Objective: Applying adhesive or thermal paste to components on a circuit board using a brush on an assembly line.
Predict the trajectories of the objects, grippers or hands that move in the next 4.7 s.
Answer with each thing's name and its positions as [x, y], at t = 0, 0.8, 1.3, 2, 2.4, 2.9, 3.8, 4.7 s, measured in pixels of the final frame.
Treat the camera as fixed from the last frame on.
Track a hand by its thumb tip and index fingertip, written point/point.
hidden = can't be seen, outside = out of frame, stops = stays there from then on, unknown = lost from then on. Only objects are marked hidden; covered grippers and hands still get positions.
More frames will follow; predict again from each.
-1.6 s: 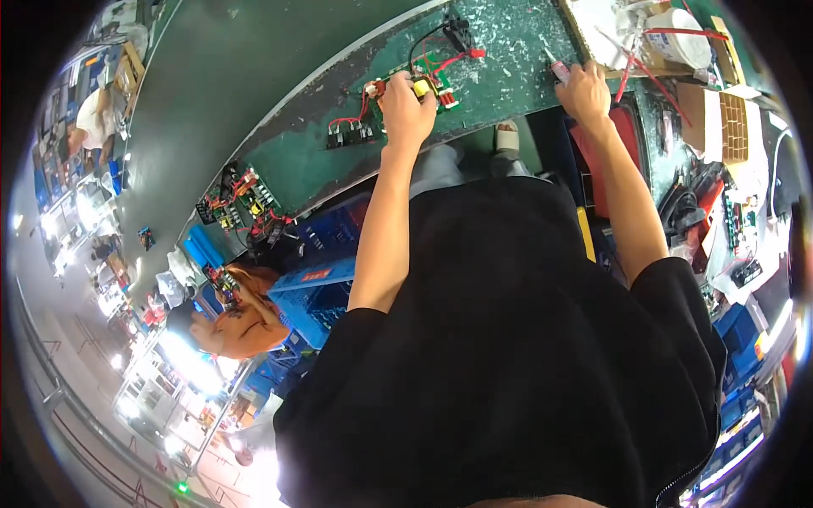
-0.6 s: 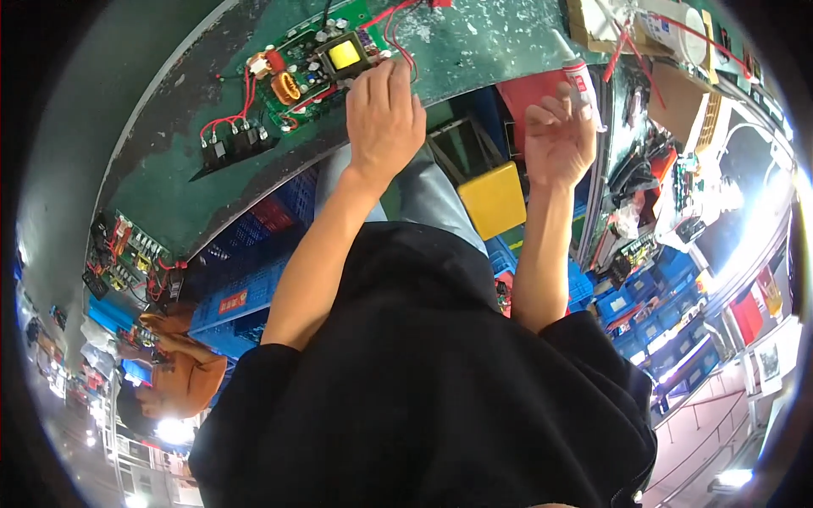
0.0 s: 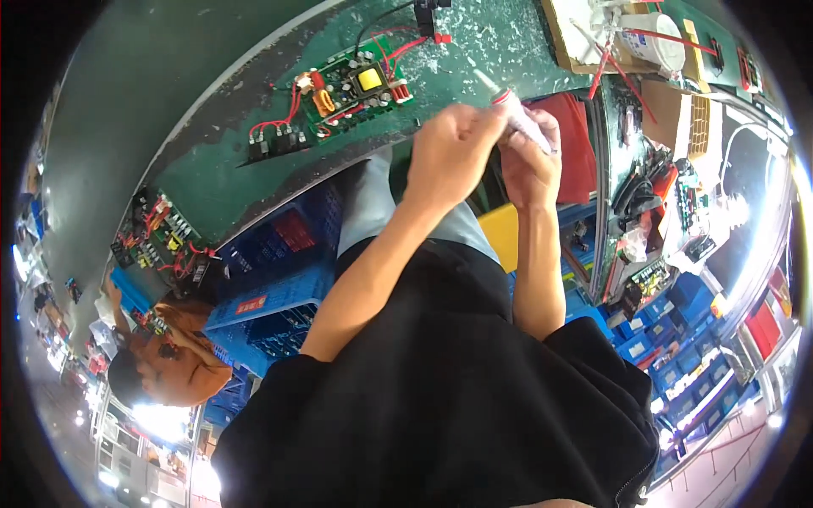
white and pink adhesive tube: [521, 118] [518, 93] [457, 85] [434, 79] [426, 81] [422, 88] [474, 80] [516, 58]
left hand: [500, 114]/[488, 127] [411, 84]/[402, 69] [443, 128]/[442, 103] [457, 131]/[448, 106] [463, 134]/[449, 104] [460, 135]/[448, 103] [449, 127]/[444, 101] [422, 90]/[414, 87]
right hand: [519, 138]/[535, 115] [519, 89]/[517, 80] [443, 84]/[453, 72] [414, 84]/[430, 69] [411, 83]/[423, 67] [409, 92]/[418, 69] [465, 76]/[475, 63] [591, 97]/[585, 105]

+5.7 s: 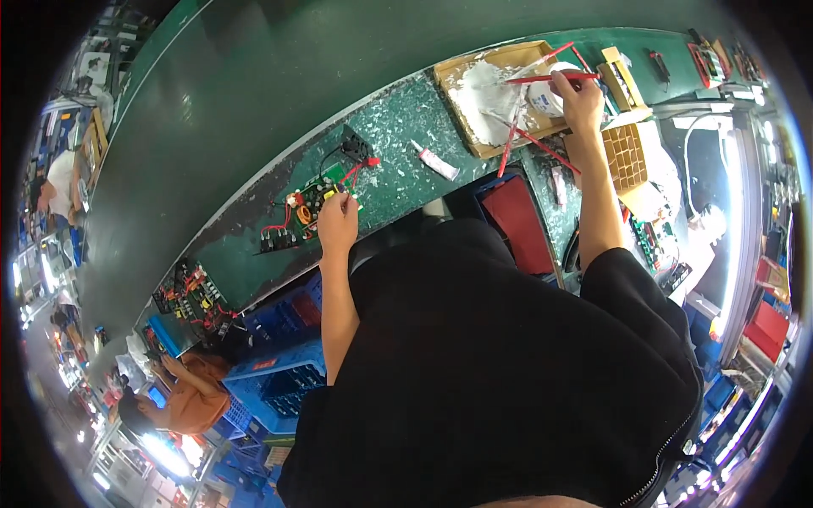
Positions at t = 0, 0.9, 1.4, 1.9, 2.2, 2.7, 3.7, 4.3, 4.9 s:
red-handled paste brush: [553, 79] [349, 95] [344, 128] [342, 132] [344, 128] [346, 128] [352, 127] [354, 122] [358, 123]
left hand: [356, 198]/[350, 198] [397, 168]/[387, 163] [404, 200]/[395, 187] stops
right hand: [557, 77]/[560, 78] [373, 61]/[375, 61] [356, 95]/[357, 96] [355, 95]/[355, 96] [356, 93]/[355, 94] [360, 92]/[357, 92] [367, 89]/[363, 90] [365, 82]/[368, 83] [366, 88]/[375, 89]

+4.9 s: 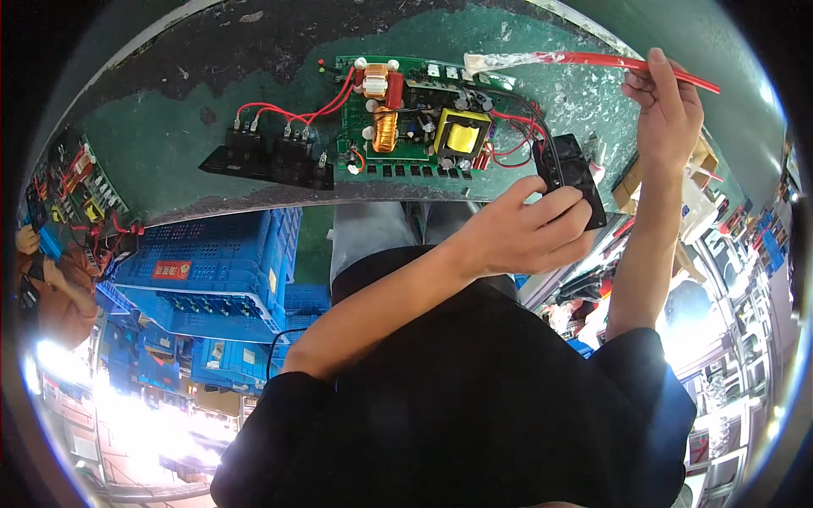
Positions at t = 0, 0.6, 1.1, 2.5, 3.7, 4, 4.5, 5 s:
green circuit board with wired black panels: [422, 121] [422, 121] [422, 121] [422, 121] [422, 121] [422, 121] [435, 117] [426, 103]
red-handled paste brush: [594, 58] [593, 62] [607, 72] [684, 202] [657, 182] [660, 205] stops
left hand: [572, 229]/[584, 234] [568, 228]/[581, 236] [575, 230]/[575, 235] [611, 188]/[635, 159] [349, 188]/[340, 176] [396, 156]/[391, 139] [394, 146]/[382, 143] [402, 143]/[392, 140]
right hand: [657, 55]/[647, 54] [663, 63]/[652, 55] [671, 74]/[660, 67] [683, 246]/[685, 232] [646, 209]/[644, 205] [544, 196]/[547, 182] [467, 159]/[480, 142] [450, 146]/[459, 137]

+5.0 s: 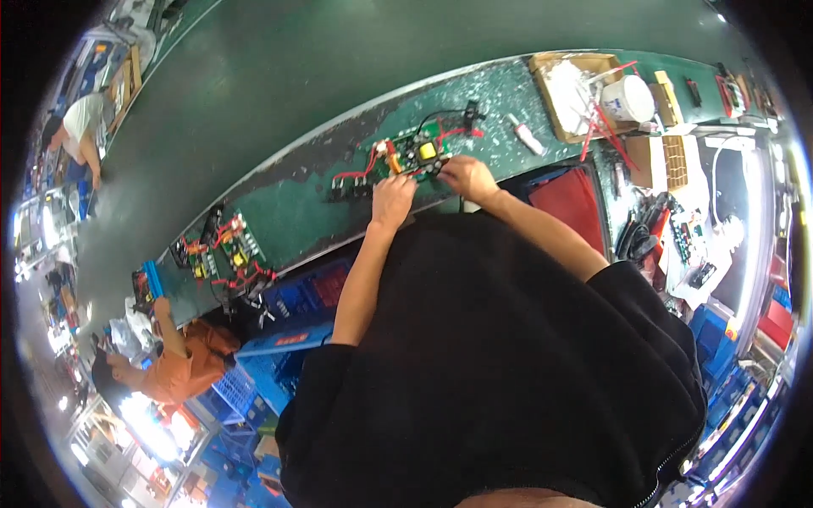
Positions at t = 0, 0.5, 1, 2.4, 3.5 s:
green circuit board with wired black panels: [412, 154] [417, 155] [412, 152] [272, 216] [281, 241]
left hand: [418, 185]/[414, 186] [382, 180]/[364, 183] [356, 174]/[361, 177] [309, 180]/[287, 160] [365, 198]/[356, 179]
right hand: [444, 176]/[448, 171] [463, 146]/[483, 104] [466, 125]/[467, 94] [340, 232]/[341, 235] [362, 170]/[345, 183]

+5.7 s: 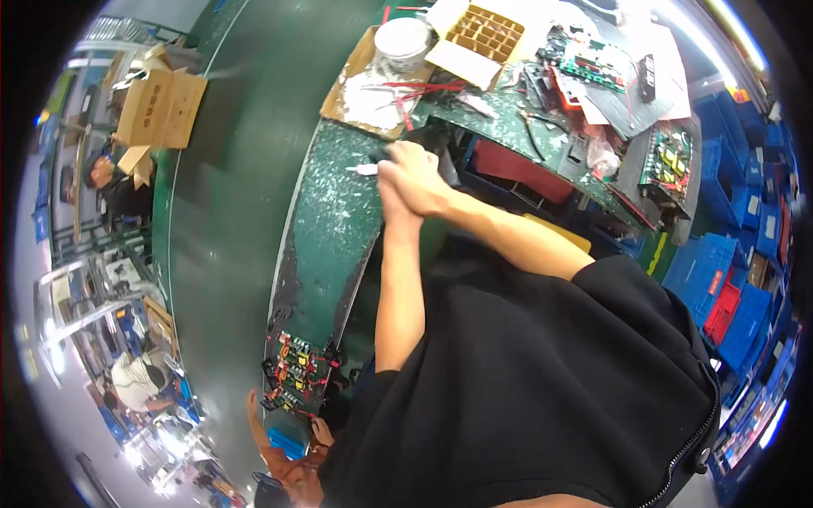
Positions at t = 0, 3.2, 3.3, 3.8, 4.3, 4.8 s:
small black handheld device: hidden hidden hidden [393, 311] [362, 198] [343, 258]
left hand: [391, 153]/[414, 140] [418, 335]/[408, 334] [419, 331]/[408, 331] [391, 316]/[389, 309] [355, 214]/[363, 204] [332, 241]/[336, 247]
right hand: [396, 168]/[395, 152] [502, 43]/[497, 27] [505, 42]/[499, 28] [481, 39]/[481, 38] [365, 197]/[357, 193] [339, 250]/[338, 247]

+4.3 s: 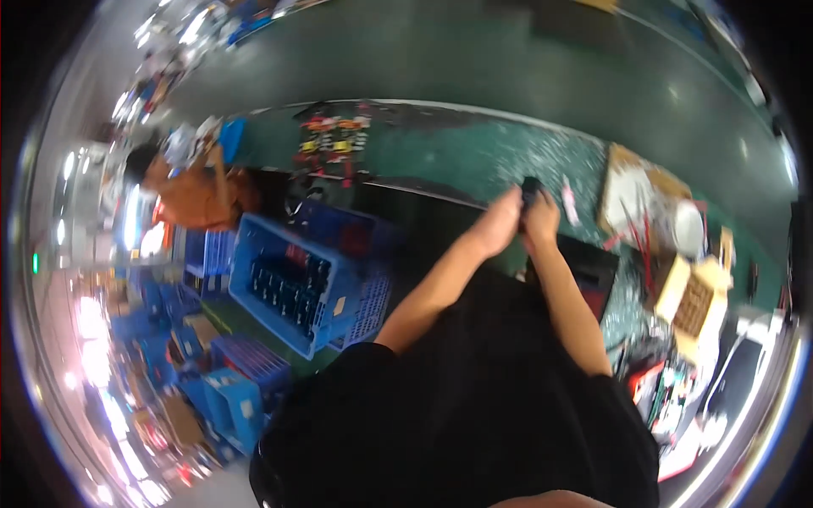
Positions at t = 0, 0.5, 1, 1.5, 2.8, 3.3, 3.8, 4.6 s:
small black handheld device: [530, 193] [461, 183] [570, 240] hidden hidden hidden hidden hidden
left hand: [518, 193]/[528, 198] [482, 170]/[472, 174] [409, 198]/[413, 205] [337, 237]/[346, 245] [363, 352]/[370, 354] [311, 319]/[311, 321] [325, 287]/[322, 285] [313, 284]/[312, 282]
right hand: [528, 194]/[529, 183] [468, 177]/[468, 174] [577, 231]/[581, 231] [650, 349]/[655, 348] unknown

